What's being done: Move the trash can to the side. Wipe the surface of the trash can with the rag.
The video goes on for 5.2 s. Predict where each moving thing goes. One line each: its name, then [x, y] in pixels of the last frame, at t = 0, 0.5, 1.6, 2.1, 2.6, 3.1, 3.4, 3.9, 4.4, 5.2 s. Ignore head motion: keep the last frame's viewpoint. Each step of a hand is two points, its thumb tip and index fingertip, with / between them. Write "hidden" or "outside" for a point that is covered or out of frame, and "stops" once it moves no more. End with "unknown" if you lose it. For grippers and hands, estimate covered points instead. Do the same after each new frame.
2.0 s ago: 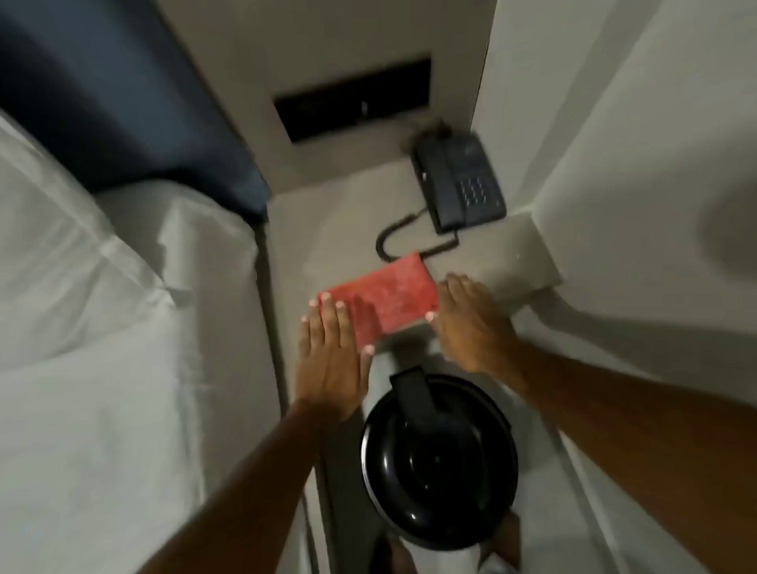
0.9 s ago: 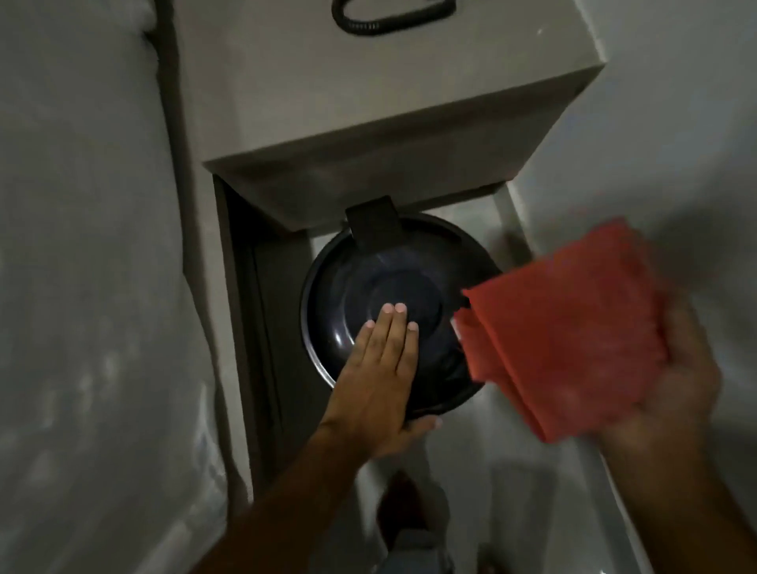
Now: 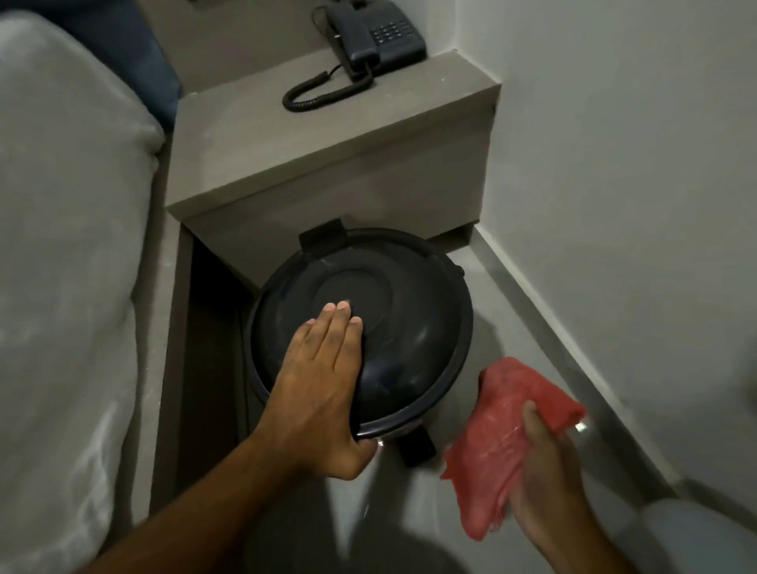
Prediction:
red cloth rag: [503, 438] [538, 436] [509, 380] [459, 317] [448, 326] [482, 316] [487, 372] [476, 341] [485, 349] [490, 384]
black pedal trash can: [360, 331] [368, 331] [406, 334] [411, 327] [409, 326] [412, 320] [397, 331] [417, 328] [415, 318] [400, 306]
left hand: [371, 436]/[350, 326] [437, 403]/[420, 291] [327, 364]/[342, 265] [348, 338]/[341, 247] [365, 334]/[348, 241] [355, 335]/[358, 242] [311, 351]/[326, 268] [343, 355]/[361, 264] [383, 340]/[390, 245] [431, 404]/[442, 273]
right hand: [522, 395]/[504, 398] [552, 391]/[542, 389] [516, 346]/[507, 346] [394, 296]/[401, 249] [365, 316]/[405, 260] [422, 254]/[425, 232] [464, 356]/[479, 328] [406, 319]/[446, 274] [432, 308]/[459, 268] [505, 342]/[480, 340]

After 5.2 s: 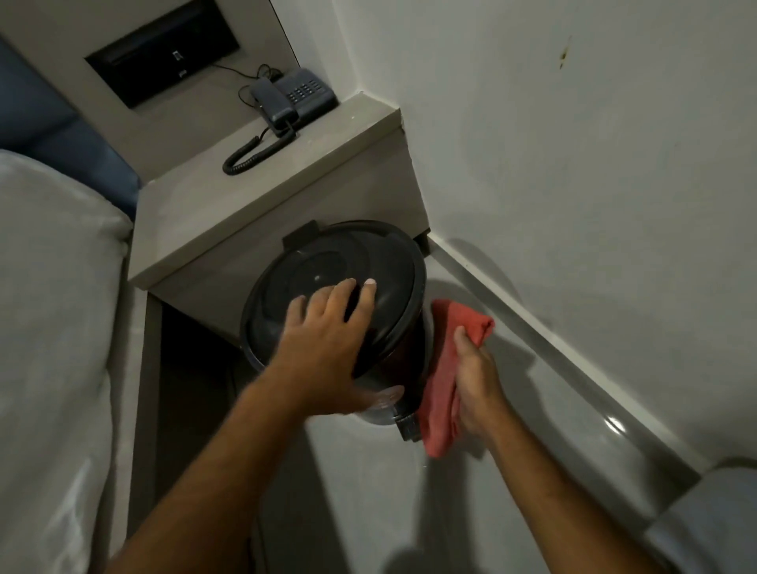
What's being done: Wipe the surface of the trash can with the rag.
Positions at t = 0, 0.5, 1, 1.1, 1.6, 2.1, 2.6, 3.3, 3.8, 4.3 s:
red cloth rag: [447, 372] [478, 379] [475, 362] [478, 344] [395, 330] [395, 364] [365, 374] [465, 294] [476, 352] [458, 302]
black pedal trash can: [343, 317] [374, 313] [380, 325] [375, 336] [359, 330] [388, 301] [363, 301] [359, 330] [361, 318] [342, 292]
left hand: [382, 399]/[364, 276] [420, 370]/[353, 335] [381, 333]/[326, 321] [350, 311]/[299, 321] [322, 271]/[270, 299] [321, 316]/[282, 330] [313, 301]/[289, 331] [311, 307]/[284, 332] [344, 307]/[322, 303] [321, 383]/[308, 335]
right hand: [456, 330]/[438, 335] [494, 333]/[469, 336] [480, 317]/[463, 313] [461, 321]/[448, 314] [348, 375]/[342, 315] [374, 401]/[341, 370] [378, 336]/[355, 348] [409, 267]/[420, 250] [450, 334]/[456, 336] [502, 268]/[457, 261]

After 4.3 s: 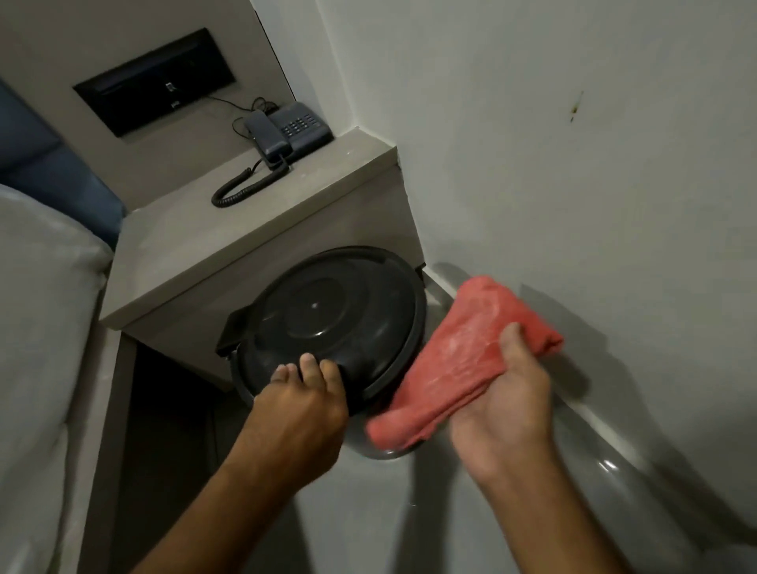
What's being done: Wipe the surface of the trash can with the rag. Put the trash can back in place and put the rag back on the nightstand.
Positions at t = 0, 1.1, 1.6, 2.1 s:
red cloth rag: [461, 359] outside [130, 165] [168, 234]
black pedal trash can: [334, 334] [363, 362] stops
left hand: [308, 446]/[294, 389] outside [104, 178]/[88, 200] [134, 246]/[126, 265]
right hand: [509, 322]/[460, 313] outside [153, 136]/[182, 145] [176, 230]/[216, 220]

